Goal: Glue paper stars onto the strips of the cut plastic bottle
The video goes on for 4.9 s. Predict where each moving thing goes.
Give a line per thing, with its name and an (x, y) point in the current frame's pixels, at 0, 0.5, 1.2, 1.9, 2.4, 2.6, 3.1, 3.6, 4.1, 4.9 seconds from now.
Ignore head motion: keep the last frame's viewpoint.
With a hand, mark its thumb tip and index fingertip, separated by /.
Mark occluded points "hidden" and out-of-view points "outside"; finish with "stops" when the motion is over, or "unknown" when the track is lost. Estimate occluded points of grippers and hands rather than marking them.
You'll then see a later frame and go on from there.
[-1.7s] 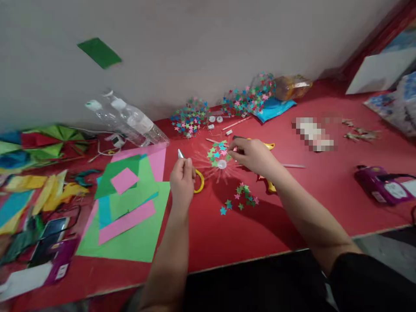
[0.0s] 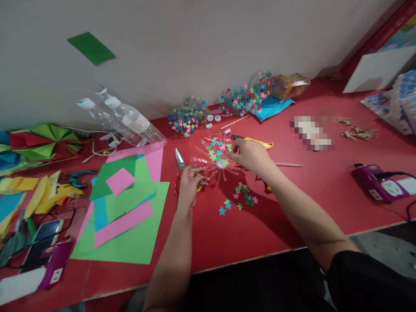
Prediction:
left hand: (203, 176)/(195, 167) (203, 176)/(196, 168) (211, 178)/(206, 168) (215, 178)/(206, 168) (219, 174)/(208, 165) (219, 172)/(206, 164) (221, 174)/(207, 163) (225, 170)/(210, 159) (225, 166)/(206, 154) (221, 166)/(203, 155)
right hand: (230, 151)/(234, 152) (234, 157)/(233, 157) (241, 153)/(234, 152) (241, 153)/(232, 152) (248, 148)/(242, 149) (250, 147)/(245, 148) (224, 169)/(222, 167) (237, 142)/(233, 138) (238, 137)/(231, 136) (226, 164)/(221, 158)

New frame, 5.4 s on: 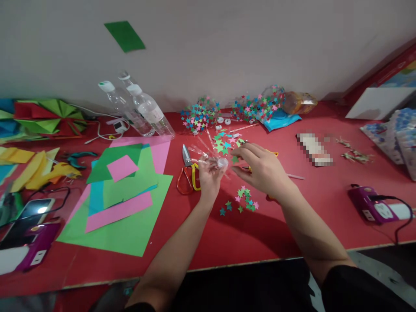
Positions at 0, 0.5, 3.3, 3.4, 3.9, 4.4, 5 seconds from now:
right hand: (235, 165)/(231, 157) (232, 166)/(231, 165) (235, 170)/(232, 169) (233, 170)/(230, 170) (229, 163)/(232, 171) (232, 162)/(234, 172) (228, 166)/(227, 164)

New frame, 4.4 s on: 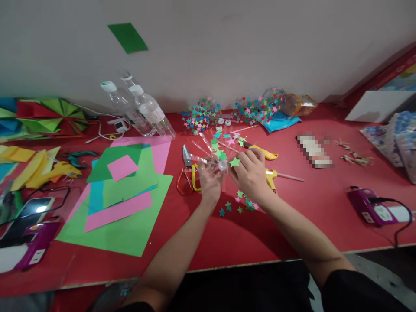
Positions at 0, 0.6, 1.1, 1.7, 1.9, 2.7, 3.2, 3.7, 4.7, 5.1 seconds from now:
left hand: (228, 167)/(211, 161) (222, 167)/(205, 159) (220, 167)/(204, 158) (224, 171)/(210, 155) (224, 170)/(210, 156) (226, 171)/(216, 166) (226, 169)/(215, 161) (221, 168)/(209, 163) (212, 165)/(207, 163) unknown
right hand: (232, 163)/(234, 173) (228, 166)/(228, 165) (249, 158)/(245, 161) (239, 165)/(236, 153) (236, 164)/(236, 150) (256, 171)/(246, 170) (242, 170)/(233, 175) (245, 172)/(231, 170) (243, 150)/(242, 146) (247, 148)/(247, 145)

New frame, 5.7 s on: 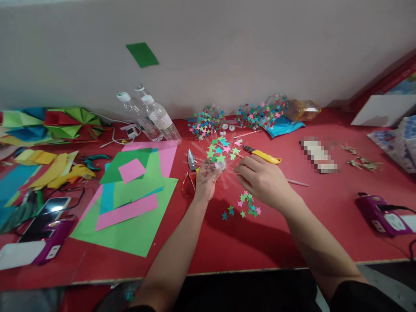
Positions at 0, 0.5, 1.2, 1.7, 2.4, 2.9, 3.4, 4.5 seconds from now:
right hand: (240, 174)/(236, 176) (237, 170)/(237, 173) (239, 171)/(234, 168) (245, 169)/(240, 167) (235, 172)/(232, 171) (235, 173)/(227, 169) (235, 171)/(227, 168) (238, 172)/(231, 172)

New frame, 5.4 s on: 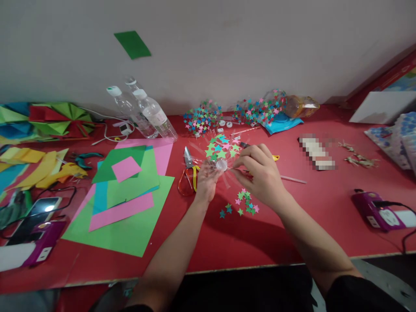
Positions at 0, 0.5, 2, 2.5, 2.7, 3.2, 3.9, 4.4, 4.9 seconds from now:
right hand: (235, 168)/(234, 170) (240, 168)/(238, 166) (228, 167)/(230, 171) (229, 167)/(229, 171) (227, 168)/(226, 170) (234, 166)/(231, 164) (234, 166)/(229, 163) (233, 169)/(229, 171) (234, 167)/(230, 167)

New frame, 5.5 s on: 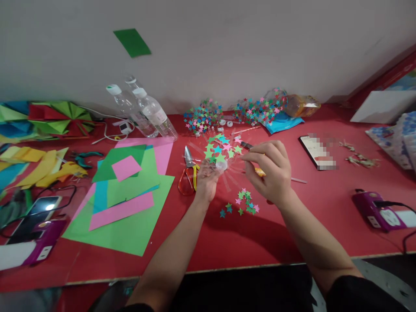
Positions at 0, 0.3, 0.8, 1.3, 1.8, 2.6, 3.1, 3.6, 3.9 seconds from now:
right hand: (247, 162)/(241, 161) (238, 165)/(236, 164) (231, 168)/(230, 166) (229, 167)/(227, 162) (228, 167)/(227, 172) (232, 167)/(231, 172) (230, 168)/(229, 168) (238, 166)/(239, 169) (251, 155)/(250, 156)

